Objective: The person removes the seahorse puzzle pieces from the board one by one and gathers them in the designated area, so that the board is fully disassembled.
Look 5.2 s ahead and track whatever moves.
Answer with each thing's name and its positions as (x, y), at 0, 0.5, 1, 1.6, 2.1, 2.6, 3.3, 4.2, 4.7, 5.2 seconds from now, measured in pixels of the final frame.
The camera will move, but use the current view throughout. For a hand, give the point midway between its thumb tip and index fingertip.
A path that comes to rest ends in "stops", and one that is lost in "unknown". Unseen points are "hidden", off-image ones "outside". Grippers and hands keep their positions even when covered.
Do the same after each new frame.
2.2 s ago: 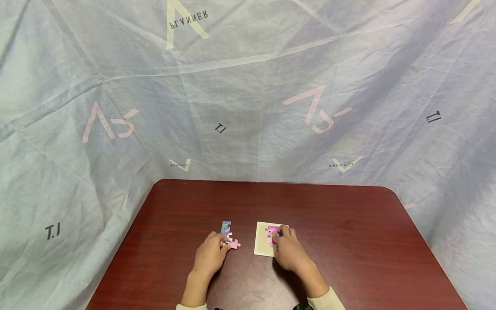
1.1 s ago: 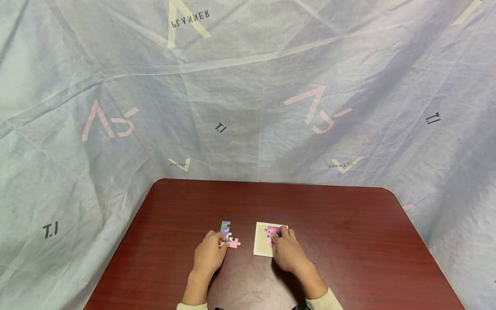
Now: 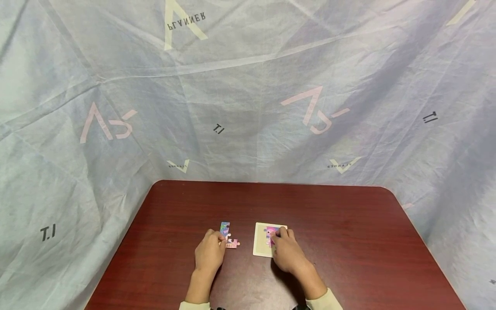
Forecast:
left hand: (227, 243) (227, 242) (228, 243) (228, 243) (228, 244) (227, 244) (228, 245) (228, 244) (245, 244) (255, 249)

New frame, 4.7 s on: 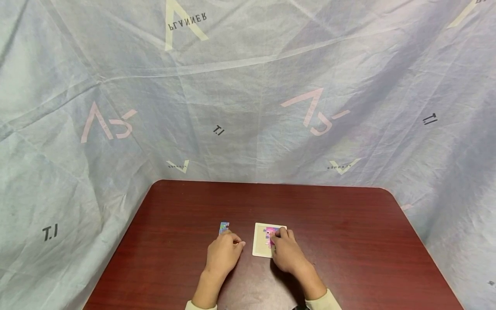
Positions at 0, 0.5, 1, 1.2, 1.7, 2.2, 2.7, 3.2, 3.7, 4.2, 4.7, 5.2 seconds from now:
left hand: (245, 245) (254, 249) (264, 251) (267, 250) (268, 247) (268, 250) (269, 248) stops

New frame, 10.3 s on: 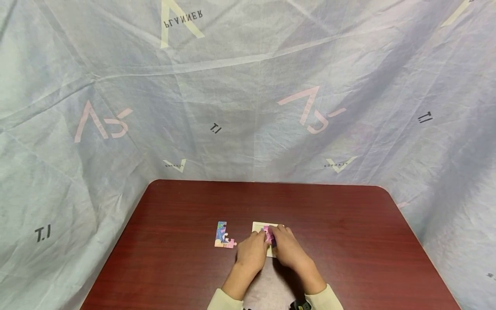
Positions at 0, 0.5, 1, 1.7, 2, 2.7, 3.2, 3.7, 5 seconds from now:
pink seahorse body puzzle piece: (269, 239) (268, 238) (266, 238) (263, 237) (263, 237) (258, 235) (253, 234) (248, 233) (231, 233)
left hand: (270, 239) (269, 243) (267, 243) (264, 242) (263, 241) (258, 239) (253, 238) (248, 237) (231, 236)

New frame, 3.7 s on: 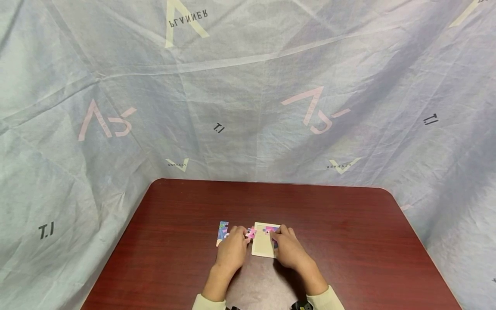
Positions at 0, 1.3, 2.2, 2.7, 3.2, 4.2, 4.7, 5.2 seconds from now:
pink seahorse body puzzle piece: (250, 233) (233, 233) stops
left hand: (250, 237) (233, 237) (232, 238) (232, 239) (233, 239) (247, 240) (254, 241) (259, 240)

